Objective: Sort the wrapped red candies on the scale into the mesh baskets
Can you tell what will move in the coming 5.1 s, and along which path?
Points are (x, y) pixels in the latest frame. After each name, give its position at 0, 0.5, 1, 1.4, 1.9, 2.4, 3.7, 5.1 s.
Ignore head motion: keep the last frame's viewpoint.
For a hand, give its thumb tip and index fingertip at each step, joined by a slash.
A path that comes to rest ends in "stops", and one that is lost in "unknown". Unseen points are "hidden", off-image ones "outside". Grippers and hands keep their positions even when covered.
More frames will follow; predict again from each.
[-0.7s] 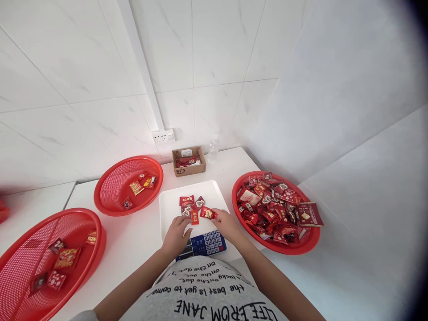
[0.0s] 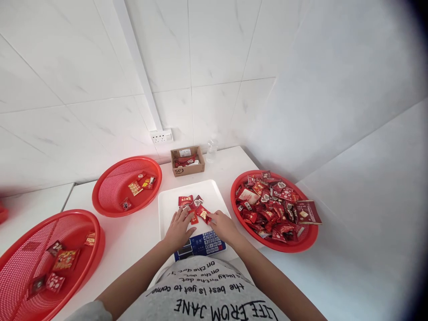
orange-red candy with gold lettering: (194, 219) (194, 219) (194, 219) (207, 226) (203, 229) (200, 232) (202, 229) (203, 230)
left hand: (193, 227)/(195, 213) (194, 215)/(195, 205) (188, 212)/(190, 204) (211, 227)/(210, 233) (209, 229)/(205, 233) (205, 229)/(205, 234) (203, 230)/(201, 233) (204, 230)/(199, 234)
right hand: (210, 222)/(206, 216) (211, 222)/(206, 216) (212, 215)/(209, 207) (212, 210)/(204, 206) (204, 222)/(207, 229) (203, 225)/(200, 233) (205, 231)/(206, 236) (204, 233)/(207, 239)

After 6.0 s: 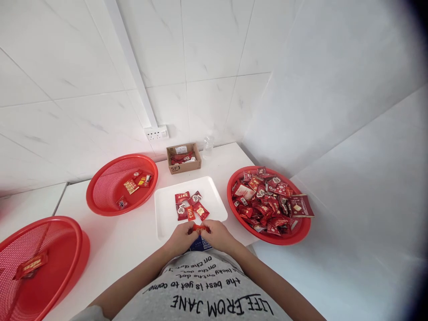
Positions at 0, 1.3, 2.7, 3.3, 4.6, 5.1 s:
orange-red candy with gold lettering: (199, 228) (204, 221) (201, 221) (199, 222) (194, 225) (198, 222)
left hand: (198, 231)/(196, 237) (200, 223)/(199, 230) (201, 222)/(198, 225) (200, 220)/(198, 223) (201, 227)/(202, 233) (201, 223)/(197, 235)

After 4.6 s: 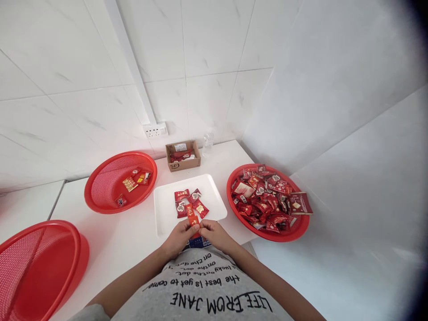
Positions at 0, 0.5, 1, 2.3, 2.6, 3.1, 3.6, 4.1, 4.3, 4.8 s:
orange-red candy with gold lettering: (194, 223) (197, 220) (203, 223) (210, 217) (207, 216) (207, 215) (208, 216) stops
orange-red candy with gold lettering: (189, 210) (189, 210) (189, 210) (195, 216) (195, 215) hidden hidden hidden hidden hidden
left hand: (201, 224)/(201, 231) (200, 221)/(197, 233) (201, 235)/(204, 236) (201, 219)/(201, 221) (202, 218)/(201, 220) (206, 219)/(197, 218) (205, 222)/(198, 220) (206, 220)/(200, 220) stops
right hand: (200, 230)/(202, 235) (200, 224)/(205, 230) (198, 222)/(201, 235) (204, 215)/(205, 220) (198, 218)/(201, 218) (200, 216)/(198, 216) (200, 217)/(205, 222) (201, 216)/(209, 222) (201, 215)/(208, 221) (204, 213)/(205, 221)

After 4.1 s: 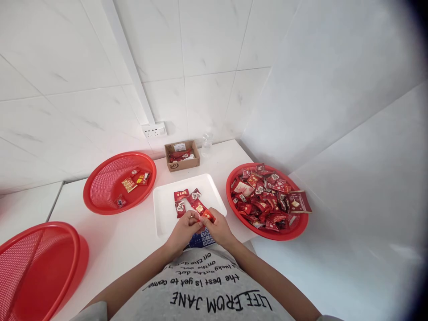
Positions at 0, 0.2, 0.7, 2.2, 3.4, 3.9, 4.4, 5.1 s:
orange-red candy with gold lettering: (208, 215) (209, 214) (211, 215) (206, 228) (209, 223) stops
left hand: (205, 220)/(199, 220) (204, 219)/(199, 219) (206, 219)/(201, 221) (206, 227)/(204, 237) (199, 215)/(197, 222) (203, 221)/(200, 224) (201, 217)/(196, 223) (201, 217)/(198, 221)
right hand: (201, 216)/(208, 222) (201, 215)/(207, 221) (203, 213)/(204, 221) (196, 236)/(194, 238) (199, 225)/(202, 229) (202, 221)/(204, 226) stops

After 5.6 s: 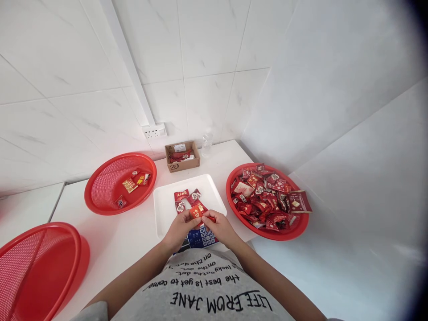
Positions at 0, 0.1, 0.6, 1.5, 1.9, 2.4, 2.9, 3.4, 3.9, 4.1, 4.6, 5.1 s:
orange-red candy with gold lettering: (211, 218) (210, 219) (197, 233) (197, 232) (200, 236) (208, 232) (214, 229) (217, 227) (216, 227) (215, 225) (211, 214) (192, 212)
orange-red candy with gold lettering: (196, 211) (196, 213) (200, 215) (200, 217) (201, 222) (206, 220) (206, 219) (210, 219) (209, 218) (207, 214) (188, 220) (188, 220)
left hand: (202, 217)/(204, 213) (204, 219)/(204, 216) (204, 222)/(201, 229) (202, 221)/(201, 232) (203, 227)/(200, 238) (206, 227)/(204, 239) (197, 220)/(196, 222) (181, 215)/(183, 206) (183, 212)/(186, 209) (182, 212)/(185, 209) (178, 213)/(179, 208) (180, 216)/(179, 207)
right hand: (202, 217)/(202, 221) (201, 219)/(203, 223) (200, 218)/(202, 226) (201, 219)/(202, 230) (200, 222)/(202, 232) (200, 223)/(201, 224) (210, 208)/(206, 216) (210, 208)/(211, 212) (210, 207)/(209, 211) (210, 208)/(209, 204) (206, 205)/(204, 195) (203, 198)/(200, 193)

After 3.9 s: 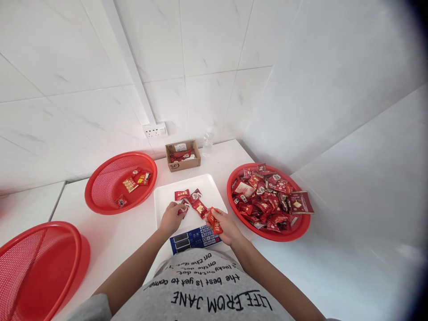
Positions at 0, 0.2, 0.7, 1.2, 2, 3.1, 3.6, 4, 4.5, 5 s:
orange-red candy with gold lettering: (217, 227) (216, 225) (212, 215) (193, 212) stops
orange-red candy with gold lettering: (210, 218) (208, 215) (188, 220) stops
dark red candy with white emblem: (183, 209) (183, 208) (178, 207) (179, 207) (181, 209) (178, 210) (178, 210) (178, 210) (178, 210) (151, 212)
red mesh basket: (121, 183) (121, 183) (121, 183) (121, 183) (121, 183) hidden (39, 218) (42, 208) stops
red mesh basket: (34, 274) (34, 274) (34, 274) (34, 274) (34, 274) (34, 274) (34, 274) (83, 263) (102, 257) (102, 257)
left hand: (184, 212)/(186, 209) (183, 212)/(186, 209) (179, 213)/(179, 207) (180, 216)/(180, 207) (180, 211)/(179, 203) unknown
right hand: (211, 208)/(210, 211) (210, 209)/(210, 205) (207, 205)/(205, 195) (204, 198)/(200, 193) (205, 214)/(200, 210) (219, 216)/(214, 214) (218, 216)/(213, 215) (215, 215)/(210, 214) (208, 218)/(202, 213) (203, 215)/(198, 209)

